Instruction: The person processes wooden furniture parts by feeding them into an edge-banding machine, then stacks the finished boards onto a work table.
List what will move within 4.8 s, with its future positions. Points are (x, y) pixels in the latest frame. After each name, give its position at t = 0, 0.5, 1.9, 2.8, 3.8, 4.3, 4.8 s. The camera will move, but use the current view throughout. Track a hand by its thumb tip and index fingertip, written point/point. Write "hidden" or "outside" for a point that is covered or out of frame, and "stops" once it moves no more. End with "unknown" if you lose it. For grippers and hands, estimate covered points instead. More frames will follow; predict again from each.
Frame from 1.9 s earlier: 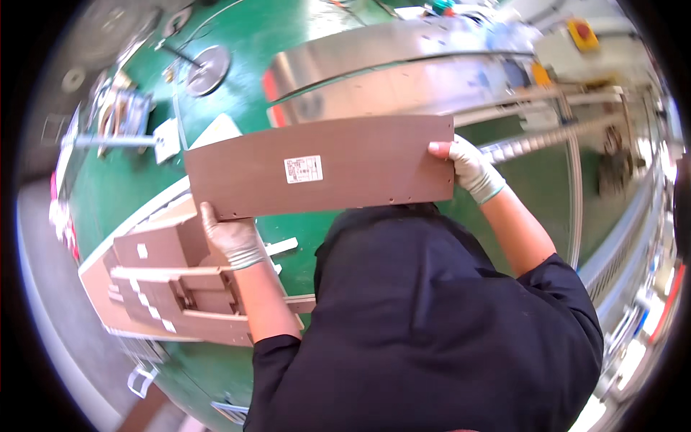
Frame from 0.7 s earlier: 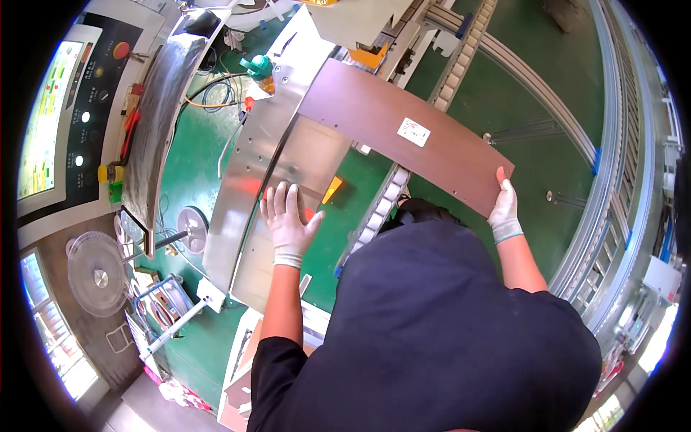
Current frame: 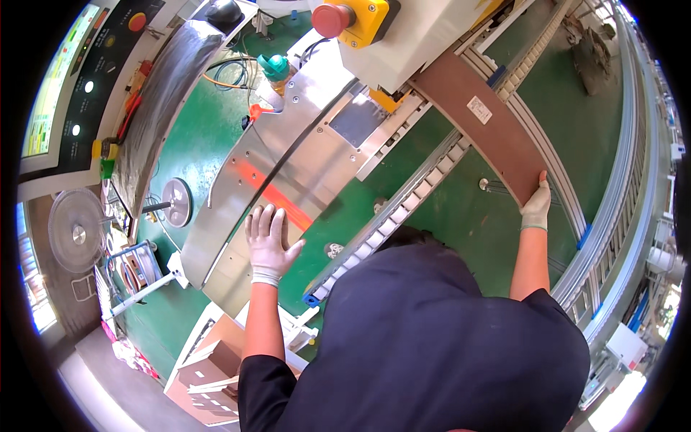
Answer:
brown wooden board with white label: (484, 117) (522, 115) (522, 115) hidden hidden hidden hidden
brown wooden board with white label: (202, 370) (202, 370) (199, 377) (204, 381) (309, 298) (375, 223) (427, 166)
left hand: (300, 243)/(280, 211) (303, 233)/(277, 206) (226, 363)/(229, 354) (240, 345)/(239, 335) (244, 258)/(248, 241) (283, 231)/(274, 215) (297, 243)/(286, 215)
right hand: (544, 172)/(532, 163) (422, 144)/(421, 131) (364, 191)/(377, 179) (247, 326)/(243, 313) (444, 266)/(437, 255) (460, 264)/(446, 256) (500, 222)/(488, 216)

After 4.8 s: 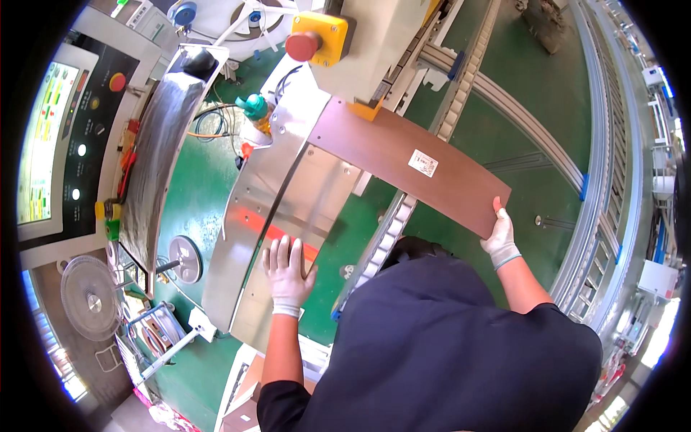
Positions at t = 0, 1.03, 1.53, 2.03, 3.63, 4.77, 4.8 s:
brown wooden board with white label: (418, 162) (496, 65) (496, 65) (496, 65) hidden hidden hidden
brown wooden board with white label: (246, 415) (246, 415) (246, 415) (249, 414) (258, 401) (393, 205) (395, 202)
left hand: (314, 267)/(298, 242) (312, 261)/(291, 236) (272, 347)/(270, 348) (286, 389)/(281, 393) (271, 382)/(267, 366) (326, 259)/(313, 234) (327, 260)/(314, 233)
right hand: (500, 197)/(487, 196) (464, 132)/(472, 122) (360, 248)/(357, 236) (359, 228)/(360, 217) (301, 336)/(294, 321) (477, 238)/(474, 227) (477, 235)/(476, 225)

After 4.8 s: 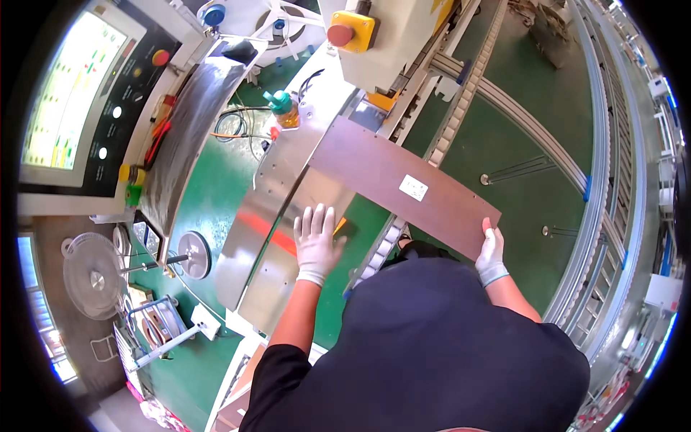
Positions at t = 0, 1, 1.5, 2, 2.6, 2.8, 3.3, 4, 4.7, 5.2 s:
brown wooden board with white label: (407, 186) (470, 98) (489, 66) (489, 66) (489, 66) (489, 66) hidden hidden hidden hidden
brown wooden board with white label: (243, 408) (243, 408) (243, 408) (243, 408) (243, 410) (244, 409) (241, 412) (246, 410) (254, 391) (282, 307)
left hand: (342, 240)/(332, 212) (327, 236)/(327, 213) (334, 239)/(315, 222) (260, 367)/(264, 358) (285, 380)/(281, 383) (287, 386)/(278, 386) (263, 399)/(267, 395) (270, 385)/(277, 382) (278, 373)/(275, 359) (232, 314)/(230, 296)
right hand: (484, 226)/(483, 217) (534, 139)/(527, 131) (415, 160)/(412, 154) (393, 190)/(392, 183) (389, 184)/(390, 178) (395, 180)/(395, 175) (393, 178)/(393, 175) (384, 188)/(384, 185) (290, 328)/(285, 319) (419, 226)/(412, 220)

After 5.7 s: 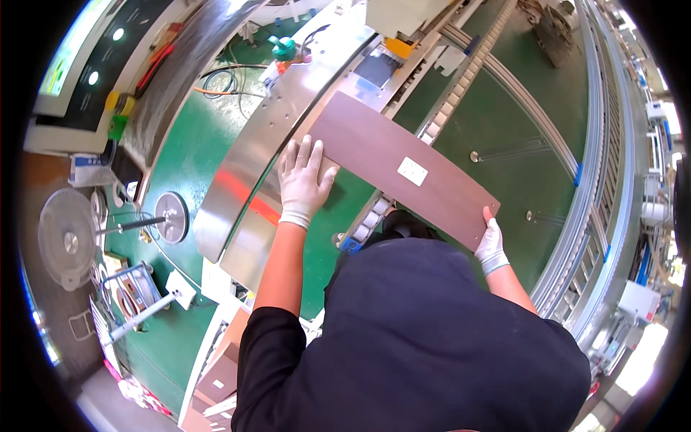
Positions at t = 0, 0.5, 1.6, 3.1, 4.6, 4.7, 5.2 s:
brown wooden board with white label: (406, 170) (422, 111) (480, 56) (510, 34) hidden hidden hidden
brown wooden board with white label: (219, 380) (219, 380) hidden (220, 385) (241, 337) (244, 319) (370, 204)
left hand: (331, 169)/(317, 143) (348, 134)/(324, 107) (352, 124)/(327, 99) (242, 369)/(254, 363) (257, 332)/(256, 316) (240, 332)/(239, 316) (271, 198)/(275, 182)
right hand: (487, 207)/(472, 205) (482, 187)/(478, 185) (530, 98)/(523, 97) (398, 131)/(400, 125) (324, 231)/(317, 221) (358, 207)/(348, 195) (468, 201)/(461, 195)

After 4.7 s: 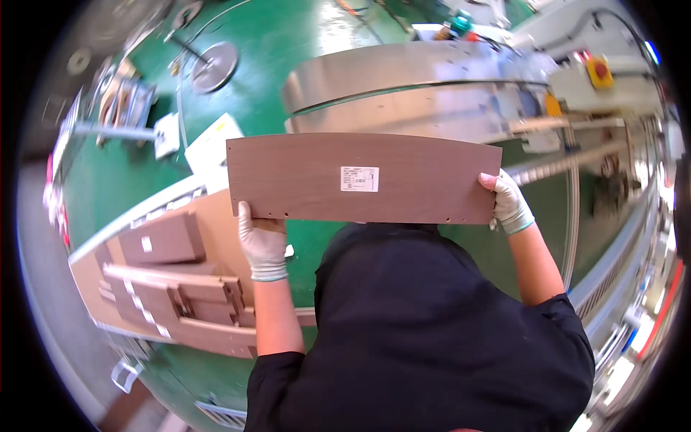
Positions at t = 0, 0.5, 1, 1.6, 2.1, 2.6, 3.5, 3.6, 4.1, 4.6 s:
brown wooden board with white label: (365, 178) (535, 179) (552, 161) (578, 149) (592, 156) (613, 165) (613, 165) (613, 165) hidden hidden
brown wooden board with white label: (155, 242) (155, 242) (155, 242) (155, 242) (155, 242) (155, 242) (155, 242) (154, 240) (157, 238) (173, 236)
left hand: (241, 204)/(252, 187) (408, 108)/(415, 100) (446, 150)/(460, 118) (436, 142)/(453, 126) (433, 140)/(449, 124) (440, 136)/(455, 119) (195, 234)/(200, 242) (190, 245)/(201, 246) (188, 244)/(199, 250) (227, 224)/(234, 221)
right hand: (482, 176)/(466, 163) (508, 245)/(502, 237) (520, 250)/(510, 244) (553, 233)/(543, 229) (572, 221)/(566, 214) (573, 204)/(569, 200) (507, 149)/(506, 149) (500, 152)/(499, 151) (474, 161)/(477, 161) (447, 162)/(448, 158)

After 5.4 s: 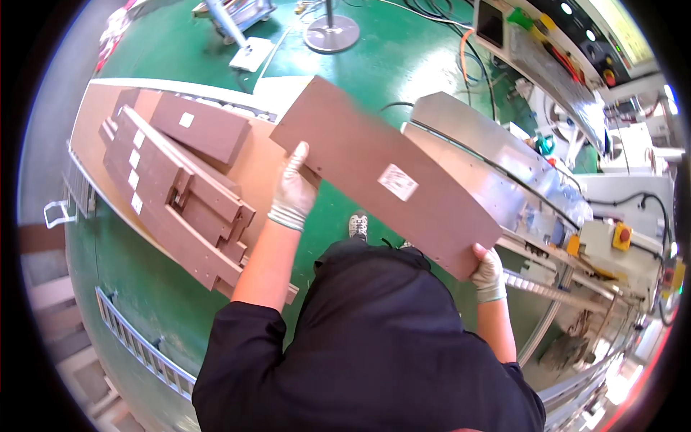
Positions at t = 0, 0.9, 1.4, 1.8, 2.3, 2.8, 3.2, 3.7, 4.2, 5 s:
brown wooden board with white label: (389, 179) (514, 268) (525, 273) (542, 284) (556, 298) (592, 311) (592, 311) (592, 311) hidden hidden
brown wooden board with white label: (195, 124) (195, 124) (195, 124) (195, 124) (195, 124) (195, 124) (195, 124) (195, 124) (197, 122) (252, 141)
left hand: (303, 144)/(315, 132) (491, 165)/(493, 164) (473, 221)/(494, 207) (472, 215)/(493, 206) (470, 213)/(492, 203) (475, 209)/(497, 197) (431, 188)/(436, 172) (229, 140)/(224, 148) (226, 152)/(222, 165) (312, 173)/(319, 176)
right hand: (475, 246)/(470, 227) (477, 339)/(470, 327) (492, 341)/(484, 334) (518, 344)/(512, 336) (539, 345)/(535, 339) (546, 291)/(544, 288) (499, 256)/(501, 252) (505, 252)/(506, 251) (500, 253)/(501, 252) (385, 197)/(379, 197)

